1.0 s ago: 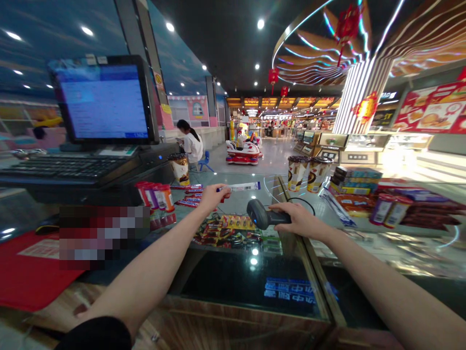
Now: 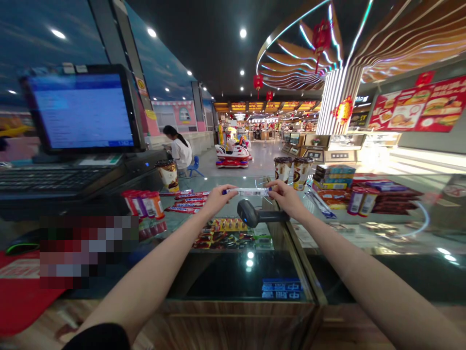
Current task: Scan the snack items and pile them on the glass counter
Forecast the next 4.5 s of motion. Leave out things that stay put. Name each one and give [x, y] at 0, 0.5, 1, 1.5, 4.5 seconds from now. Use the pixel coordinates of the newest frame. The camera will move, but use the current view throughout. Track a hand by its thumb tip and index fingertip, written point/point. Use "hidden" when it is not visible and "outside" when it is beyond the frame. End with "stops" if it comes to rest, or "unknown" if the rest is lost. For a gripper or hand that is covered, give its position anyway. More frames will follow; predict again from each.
white and blue snack stick: [248, 192] [255, 183] [294, 179] [323, 187] [320, 197]
left hand: [238, 192]/[238, 190] [243, 178]/[232, 175] [276, 171]/[269, 169] [311, 182]/[303, 172] unknown
right hand: [269, 193]/[267, 189] [278, 192]/[274, 191] [310, 191]/[308, 190] [335, 197]/[332, 196] [326, 204]/[321, 198]

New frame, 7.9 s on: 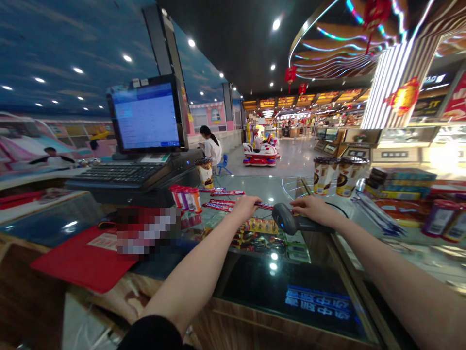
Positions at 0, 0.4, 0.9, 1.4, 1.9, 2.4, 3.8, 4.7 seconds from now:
black handheld barcode scanner: [292, 221] [292, 221] [292, 221] [292, 221] [293, 218] [291, 213] stops
red snack stick: [262, 206] [272, 203] [276, 194] [279, 194] [265, 187] [259, 185] [256, 184] [270, 187]
left hand: [258, 207]/[262, 202] [262, 203]/[265, 199] [262, 198]/[266, 193] [267, 199]/[271, 192] [254, 193]/[258, 187] [249, 191]/[252, 185] [246, 190]/[249, 185] [258, 192]/[261, 186]
right hand: [293, 209]/[289, 206] [298, 213]/[289, 205] [296, 201]/[291, 194] [296, 199]/[292, 191] [305, 224]/[293, 211] [304, 227]/[295, 212] [301, 229]/[291, 212] [294, 193]/[291, 185]

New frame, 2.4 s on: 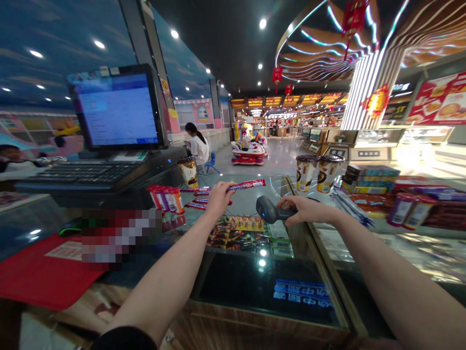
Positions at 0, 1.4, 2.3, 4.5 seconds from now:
red snack stick: [245, 185] [241, 183] [256, 187] [348, 203]
right hand: [287, 224]/[278, 210] [283, 227]/[275, 211] [277, 192]/[275, 184] [345, 220]/[345, 209]

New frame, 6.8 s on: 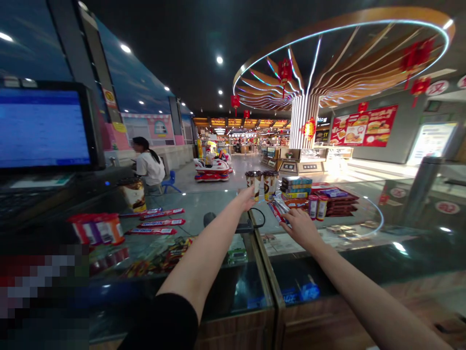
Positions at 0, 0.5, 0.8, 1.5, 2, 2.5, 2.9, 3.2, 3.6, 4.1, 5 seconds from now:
black handheld barcode scanner: [213, 222] [213, 222] [213, 222] [213, 222] [213, 222] [213, 222] [213, 222] [213, 222] [213, 222] [213, 222] [221, 231]
red snack stick: [162, 223] [162, 223] [162, 223] [162, 223] [162, 223] [159, 230] [162, 228] [170, 225] [185, 219] [203, 217] [200, 215]
right hand: [281, 223]/[281, 218] [273, 218]/[271, 214] [256, 214]/[254, 213] [225, 212]/[222, 215] [202, 218]/[200, 219] [182, 232]/[183, 227] [191, 230]/[189, 226] [201, 223]/[199, 224] [212, 213]/[209, 214] [225, 210]/[225, 209] [230, 242]/[227, 226]

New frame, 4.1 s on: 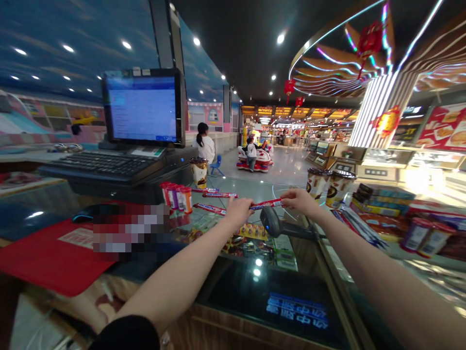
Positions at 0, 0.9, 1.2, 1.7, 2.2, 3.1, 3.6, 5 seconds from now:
black handheld barcode scanner: [278, 225] [279, 223] [282, 215] [284, 217] [283, 218] stops
red snack stick: [262, 204] [261, 202] [254, 200] [251, 197] [251, 197] [270, 197] [288, 195] [354, 216]
left hand: [254, 211]/[255, 207] [248, 205]/[249, 204] [243, 202]/[244, 200] [240, 200]/[241, 198] [239, 200]/[240, 198] [253, 198]/[256, 194] [267, 193]/[270, 188] [338, 202]/[337, 193]
right hand: [281, 201]/[280, 200] [287, 238]/[283, 220] [289, 229]/[286, 214] [292, 230]/[288, 215] [291, 232]/[288, 217] [294, 202]/[290, 193] [300, 205]/[297, 199] [362, 231]/[365, 229]

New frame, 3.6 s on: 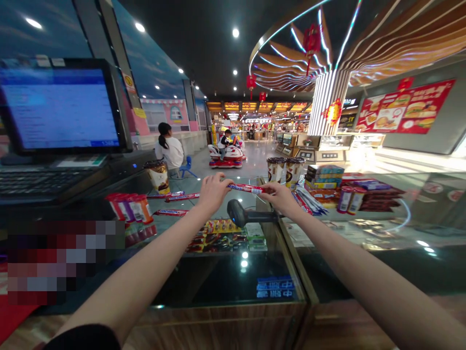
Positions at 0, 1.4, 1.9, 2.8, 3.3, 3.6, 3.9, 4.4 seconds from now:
red snack stick: [246, 188] [302, 197] [306, 199] [305, 198] [304, 204] stops
left hand: [230, 189]/[233, 184] [294, 187]/[293, 179] unknown
right hand: [261, 195]/[258, 190] [311, 207]/[313, 205] [308, 208]/[312, 206] [310, 208]/[310, 204] [303, 202]/[300, 201] [280, 200]/[277, 200] [266, 199]/[263, 199] [242, 198]/[241, 201]

